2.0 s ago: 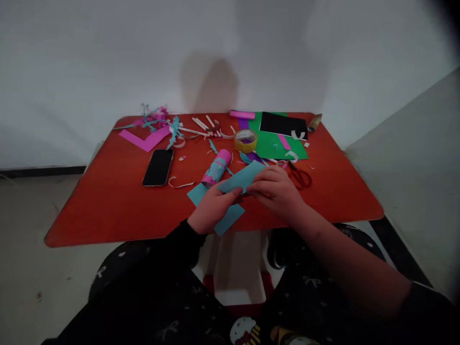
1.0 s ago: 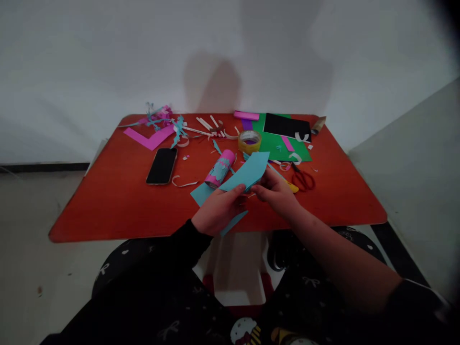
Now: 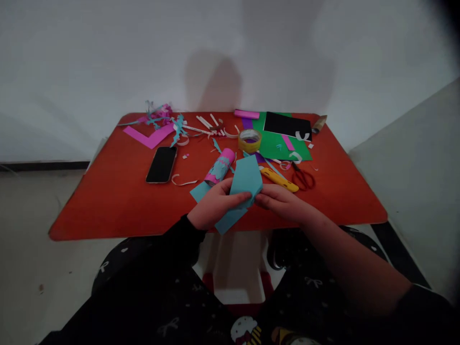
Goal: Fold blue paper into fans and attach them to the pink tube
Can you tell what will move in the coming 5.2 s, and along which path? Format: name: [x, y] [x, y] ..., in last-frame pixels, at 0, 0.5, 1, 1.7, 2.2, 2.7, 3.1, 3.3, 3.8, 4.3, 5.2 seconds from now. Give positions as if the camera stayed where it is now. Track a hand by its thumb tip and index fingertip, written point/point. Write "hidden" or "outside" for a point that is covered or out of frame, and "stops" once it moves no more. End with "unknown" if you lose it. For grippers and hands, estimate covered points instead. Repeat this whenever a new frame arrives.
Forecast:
folded light blue paper: [247, 179] [247, 177] [248, 179] [251, 180] [252, 179] [252, 178] [247, 174] [252, 171] [256, 172] [266, 179] [252, 188]
left hand: [252, 194]/[250, 187] [250, 193]/[249, 191] [253, 198]/[250, 190] [254, 198]/[253, 189] [258, 202]/[251, 203] [257, 202]/[253, 201] [256, 196]/[248, 197] [249, 188]/[245, 185] [247, 193]/[251, 178] [248, 195]/[256, 181] [248, 192]/[249, 184]
right hand: [255, 197]/[255, 207] [249, 197]/[250, 205] [249, 193]/[251, 202] [251, 196]/[245, 201] [257, 183]/[267, 201] [252, 191]/[255, 206] [250, 190]/[249, 198] [253, 186]/[255, 194] [249, 186]/[254, 198] [251, 190]/[256, 202] [251, 190]/[247, 187]

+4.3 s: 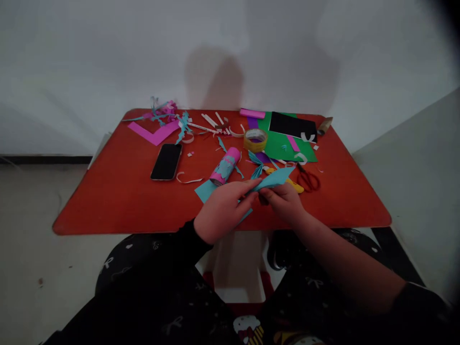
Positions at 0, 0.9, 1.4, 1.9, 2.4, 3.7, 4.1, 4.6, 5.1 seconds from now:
folded light blue paper: [273, 179] [259, 187] [256, 189] [251, 186] [260, 187] [254, 192] [252, 195] [250, 193] [259, 199]
left hand: [255, 194]/[263, 180] [254, 192]/[256, 184] [256, 193]/[252, 188] [251, 188]/[249, 184] [251, 189]/[251, 185] [255, 195]/[257, 189] [258, 197]/[258, 191] [254, 195]/[259, 190] [266, 199]/[266, 204]
right hand: [258, 190]/[261, 202] [258, 190]/[254, 186] [258, 190]/[257, 190] [257, 187]/[256, 185] [271, 191]/[262, 184] [265, 195]/[258, 188] [263, 195]/[256, 190] [266, 192]/[262, 193] [270, 194]/[273, 198]

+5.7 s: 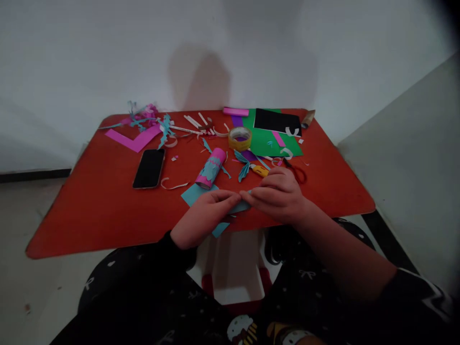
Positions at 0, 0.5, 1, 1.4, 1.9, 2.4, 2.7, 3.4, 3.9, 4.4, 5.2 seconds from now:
folded light blue paper: [241, 204] [248, 190] [246, 193] [245, 194] [246, 197] [246, 198] [245, 196] [243, 199] [244, 199] [251, 205] [240, 188]
left hand: [244, 195]/[246, 201] [237, 198]/[241, 189] [240, 201]/[242, 193] [240, 200]/[244, 190] [242, 199]/[244, 192] [240, 197]/[241, 195] [236, 195]/[238, 194] [239, 198]/[239, 201] [237, 197]/[233, 204] [240, 203]/[234, 212] [240, 196]/[234, 186]
right hand: [248, 196]/[246, 202] [248, 198]/[244, 183] [248, 195]/[246, 191] [248, 197]/[247, 193] [249, 198]/[248, 194] [248, 198]/[251, 196] [251, 193]/[252, 195] [245, 198]/[249, 203] [249, 196]/[264, 204] [257, 201]/[278, 207] [252, 189]/[251, 191]

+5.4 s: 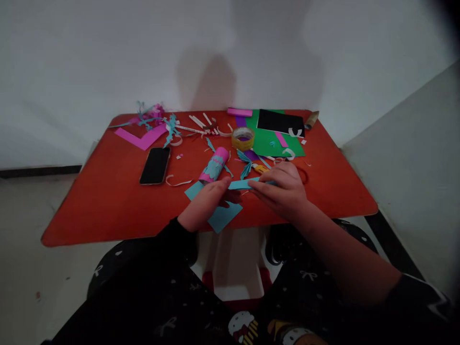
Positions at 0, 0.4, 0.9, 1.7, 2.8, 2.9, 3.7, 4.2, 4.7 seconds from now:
folded light blue paper: [243, 184] [238, 187] [251, 196] [242, 187] [233, 190] [234, 190] [242, 190] stops
left hand: [235, 179]/[240, 193] [244, 192]/[244, 193] [234, 200]/[242, 197] [244, 189]/[239, 191] [242, 193]/[241, 195] [242, 194]/[242, 196] [233, 190]/[236, 182] [236, 192]/[238, 187] [233, 191]/[237, 187]
right hand: [253, 189]/[250, 187] [249, 197]/[246, 199] [268, 161]/[257, 182] [251, 184]/[251, 185] [245, 192]/[236, 186] [246, 191]/[236, 186] [250, 191]/[239, 180] [250, 194]/[243, 191] [248, 191]/[244, 191]

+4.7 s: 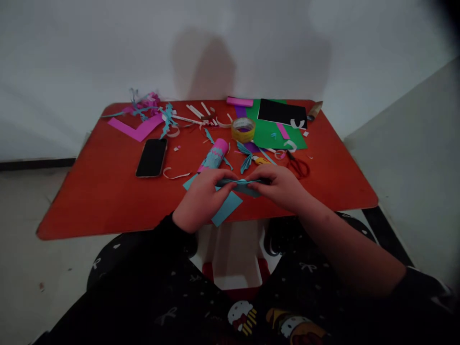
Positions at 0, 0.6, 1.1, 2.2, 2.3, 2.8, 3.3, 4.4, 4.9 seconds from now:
left hand: [233, 183]/[237, 180] [234, 180]/[235, 178] [230, 178]/[231, 175] [233, 179]/[234, 177] [233, 179]/[233, 178] [233, 180]/[233, 181] [233, 182]/[235, 182] [241, 191]/[244, 185] [241, 189]/[241, 187]
right hand: [248, 184]/[244, 184] [250, 185]/[246, 179] [251, 182]/[253, 176] [250, 182]/[254, 182] [251, 181]/[254, 182] [252, 187]/[255, 184] [254, 183]/[255, 187] [247, 187]/[248, 191] [244, 187]/[243, 187]

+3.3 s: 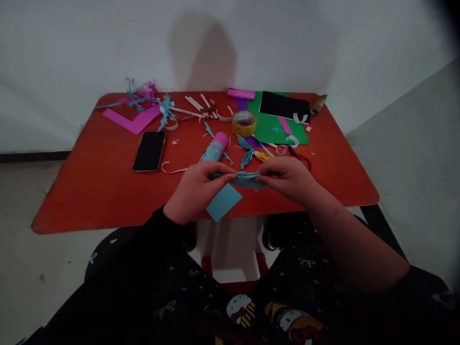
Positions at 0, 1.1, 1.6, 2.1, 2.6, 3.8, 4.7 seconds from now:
folded light blue paper: [245, 179] [242, 182] [243, 180] [248, 182] [245, 181] [257, 156] [254, 162]
left hand: [233, 177]/[235, 177] [242, 186]/[245, 181] [241, 184]/[241, 182] [234, 192]/[243, 183] [225, 186]/[229, 182] [226, 176]/[239, 168] [240, 176]/[235, 174]
right hand: [255, 178]/[256, 183] [248, 183]/[248, 187] [244, 183]/[243, 183] [250, 187]/[256, 188] [256, 185]/[265, 186] [260, 164]/[255, 168] [247, 167]/[252, 177]

